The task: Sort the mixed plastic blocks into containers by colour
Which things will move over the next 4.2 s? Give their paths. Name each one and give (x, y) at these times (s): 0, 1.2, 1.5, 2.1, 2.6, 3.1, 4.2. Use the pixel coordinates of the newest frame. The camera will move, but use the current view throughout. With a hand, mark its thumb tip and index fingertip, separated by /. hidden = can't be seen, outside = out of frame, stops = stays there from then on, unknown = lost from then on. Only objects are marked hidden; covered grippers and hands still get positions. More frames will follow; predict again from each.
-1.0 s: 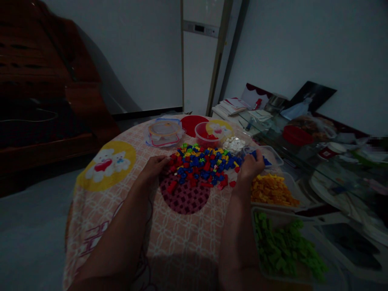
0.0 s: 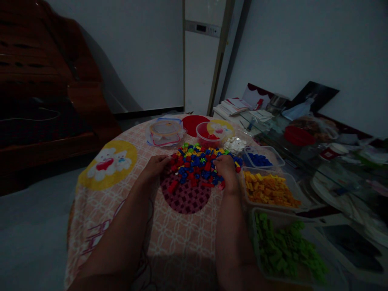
small blue plastic block: hidden hidden hidden (207, 151) (251, 151) hidden hidden
right hand: (214, 162)/(213, 165) (218, 153)/(215, 152) (202, 155)/(200, 152) (208, 155)/(206, 151) (246, 154)/(255, 151) (220, 154)/(219, 152) (206, 165)/(200, 163)

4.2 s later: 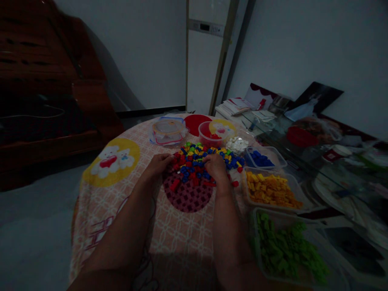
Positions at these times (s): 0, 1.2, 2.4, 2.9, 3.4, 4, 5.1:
small blue plastic block: (202, 163) (256, 155) hidden hidden hidden hidden hidden
small blue plastic block: hidden hidden (193, 162) (209, 152) (256, 154) hidden hidden
right hand: (208, 164)/(201, 162) (256, 157)/(264, 154) (192, 165)/(191, 162) (209, 154)/(208, 150) (250, 156)/(258, 147) (213, 156)/(209, 157) (218, 153)/(217, 154)

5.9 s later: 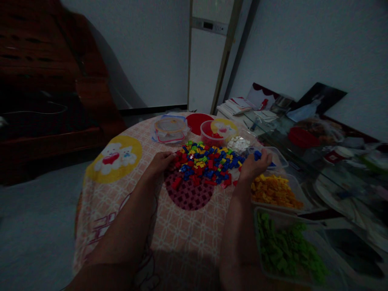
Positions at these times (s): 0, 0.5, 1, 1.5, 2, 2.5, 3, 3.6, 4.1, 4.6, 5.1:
small blue plastic block: hidden hidden hidden (169, 175) (168, 174) (235, 150) hidden hidden hidden hidden hidden
small blue plastic block: hidden hidden hidden hidden hidden hidden hidden hidden hidden (191, 165) (222, 149)
right hand: (253, 156)/(261, 149) (204, 154)/(202, 151) (185, 171)/(180, 168) (182, 168)/(179, 167) (169, 176)/(168, 175) (231, 151)/(233, 147) (231, 152)/(229, 148) (190, 165)/(186, 168) (196, 162)/(193, 160) (192, 165)/(189, 166) (223, 151)/(219, 148)

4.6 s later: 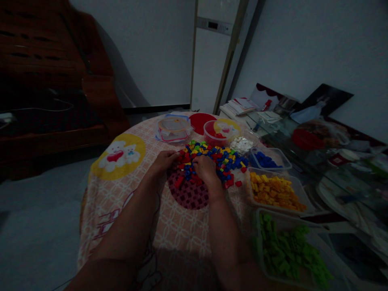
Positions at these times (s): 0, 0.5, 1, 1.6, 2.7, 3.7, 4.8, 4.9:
small blue plastic block: (194, 164) (224, 149) hidden hidden hidden hidden hidden hidden
right hand: (195, 164)/(192, 165) (226, 151)/(222, 148) (248, 154)/(248, 149) (197, 155)/(194, 154) (187, 162)/(188, 164) (239, 152)/(237, 149) (194, 172)/(193, 172) (196, 169)/(194, 169)

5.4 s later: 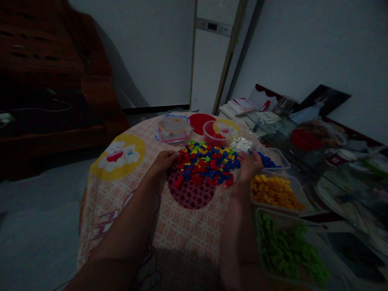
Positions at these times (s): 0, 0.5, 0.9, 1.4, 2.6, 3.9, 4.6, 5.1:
small blue plastic block: hidden hidden hidden hidden hidden (187, 165) (256, 153) hidden
right hand: (246, 153)/(252, 150) (242, 152)/(242, 147) (196, 159)/(193, 160) (189, 172)/(190, 168) (254, 156)/(269, 156) (189, 167)/(185, 166) (251, 157)/(256, 149) (222, 156)/(220, 156)

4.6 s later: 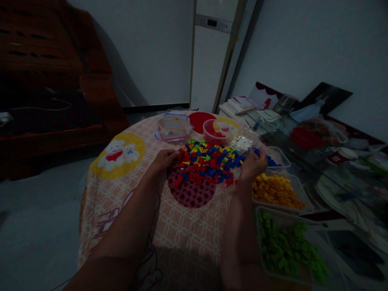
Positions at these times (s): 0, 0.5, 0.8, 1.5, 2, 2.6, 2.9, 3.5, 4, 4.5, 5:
small blue plastic block: (185, 176) (185, 176) (185, 176) (183, 170) (214, 150) hidden hidden hidden hidden hidden hidden
right hand: (251, 155)/(257, 147) (222, 154)/(220, 155) (199, 168)/(198, 170) (185, 172)/(183, 176) (216, 151)/(213, 152) (239, 152)/(237, 148) (208, 160)/(206, 160) (185, 177)/(182, 173) (185, 177)/(184, 176) (224, 152)/(225, 148) (239, 152)/(238, 149)

